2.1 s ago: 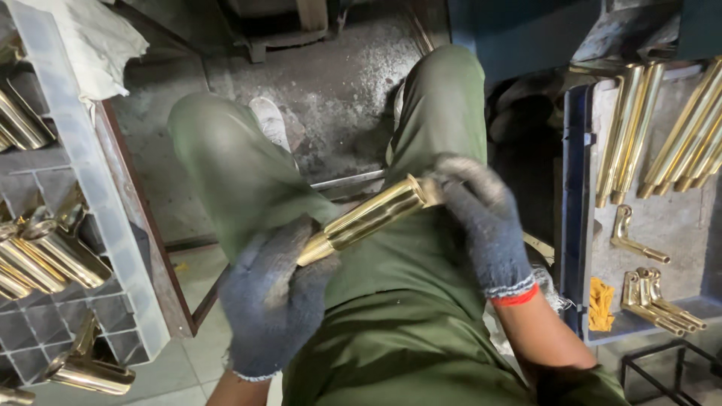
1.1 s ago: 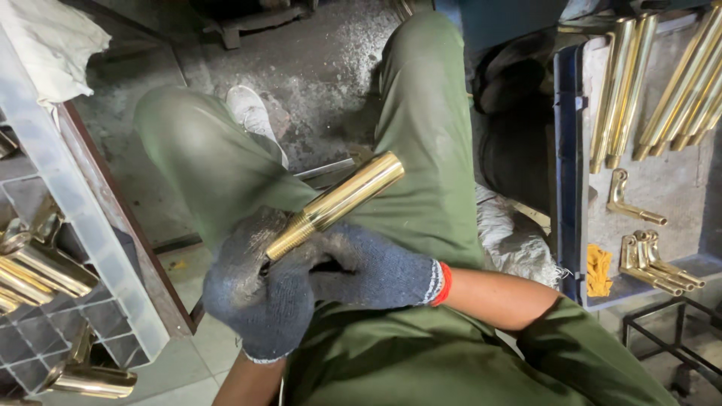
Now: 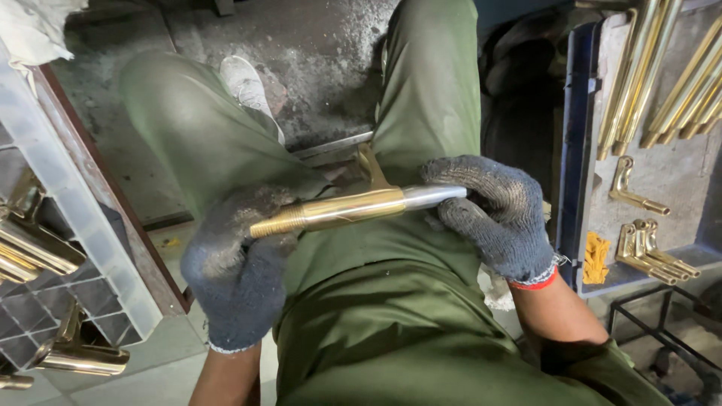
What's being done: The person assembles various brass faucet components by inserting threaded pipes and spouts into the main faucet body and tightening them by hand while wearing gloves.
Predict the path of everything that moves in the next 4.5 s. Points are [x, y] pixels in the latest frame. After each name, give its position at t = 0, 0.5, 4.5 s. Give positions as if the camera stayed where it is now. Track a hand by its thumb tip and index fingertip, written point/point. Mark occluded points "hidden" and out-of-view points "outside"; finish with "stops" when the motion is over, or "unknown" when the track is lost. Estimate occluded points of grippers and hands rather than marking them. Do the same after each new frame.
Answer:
brass faucet body with spout: [335, 210] [333, 181] [286, 18]
silver metal pipe: [434, 196] [425, 171] [351, 11]
left hand: [286, 226]/[281, 217] [274, 198]/[266, 161] [213, 38]/[218, 31]
right hand: [443, 205]/[433, 172] [432, 171]/[426, 149] [377, 29]/[378, 17]

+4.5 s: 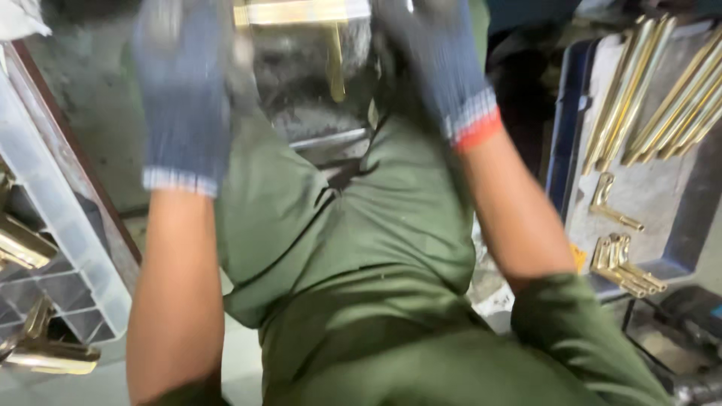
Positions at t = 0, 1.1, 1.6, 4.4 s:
brass faucet body with spout: [293, 11] outside [288, 19] [271, 60]
silver metal pipe: [359, 8] hidden [358, 12] [344, 41]
left hand: [218, 28]/[222, 20] outside outside/[232, 22] [230, 85]/[225, 59]
right hand: [384, 29]/[386, 17] outside [372, 28]/[361, 4] [354, 72]/[345, 49]

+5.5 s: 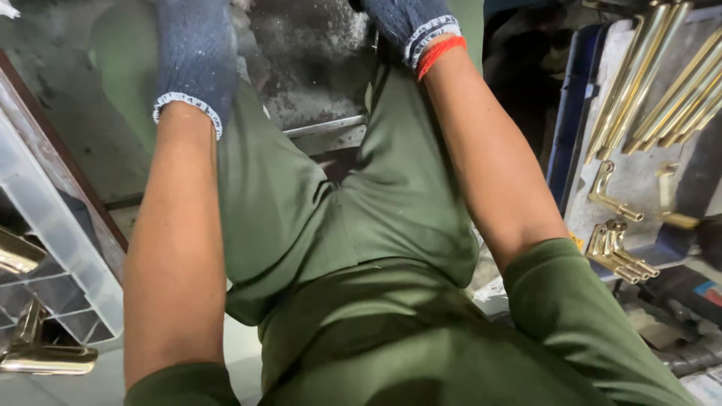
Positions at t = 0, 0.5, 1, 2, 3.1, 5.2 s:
brass faucet body with spout: hidden hidden [271, 20] [250, 19] hidden hidden
silver metal pipe: hidden hidden [347, 1] outside hidden hidden
left hand: [216, 29]/[227, 24] [221, 44]/[227, 32] [221, 55]/[221, 29] [210, 59]/[213, 40] [216, 1]/[209, 3] outside

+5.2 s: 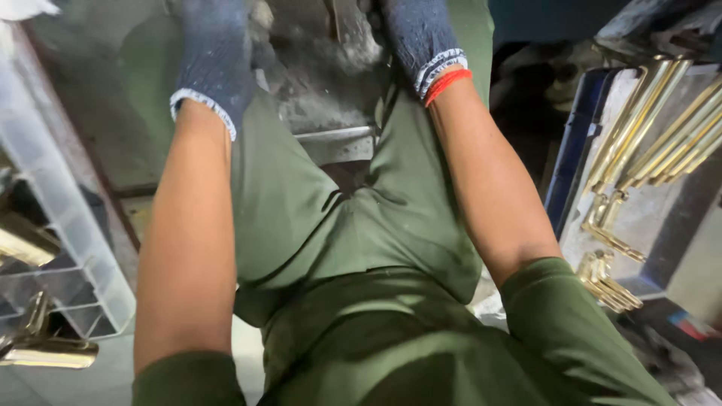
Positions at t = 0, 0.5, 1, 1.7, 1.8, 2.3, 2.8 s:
brass faucet body with spout: hidden [290, 141] outside [283, 95] [288, 157] [297, 217] [303, 226]
silver metal pipe: hidden [365, 115] outside [357, 62] [362, 132] [370, 229] [369, 254]
left hand: [250, 13]/[265, 11] [250, 155]/[242, 131] outside [241, 111]/[244, 95] [246, 179]/[243, 149] [254, 228]/[256, 188] [264, 227]/[271, 193]
right hand: [379, 4]/[375, 11] [395, 109]/[379, 95] outside [379, 52]/[365, 48] [387, 130]/[373, 115] [391, 238]/[377, 208] [382, 265]/[369, 231]

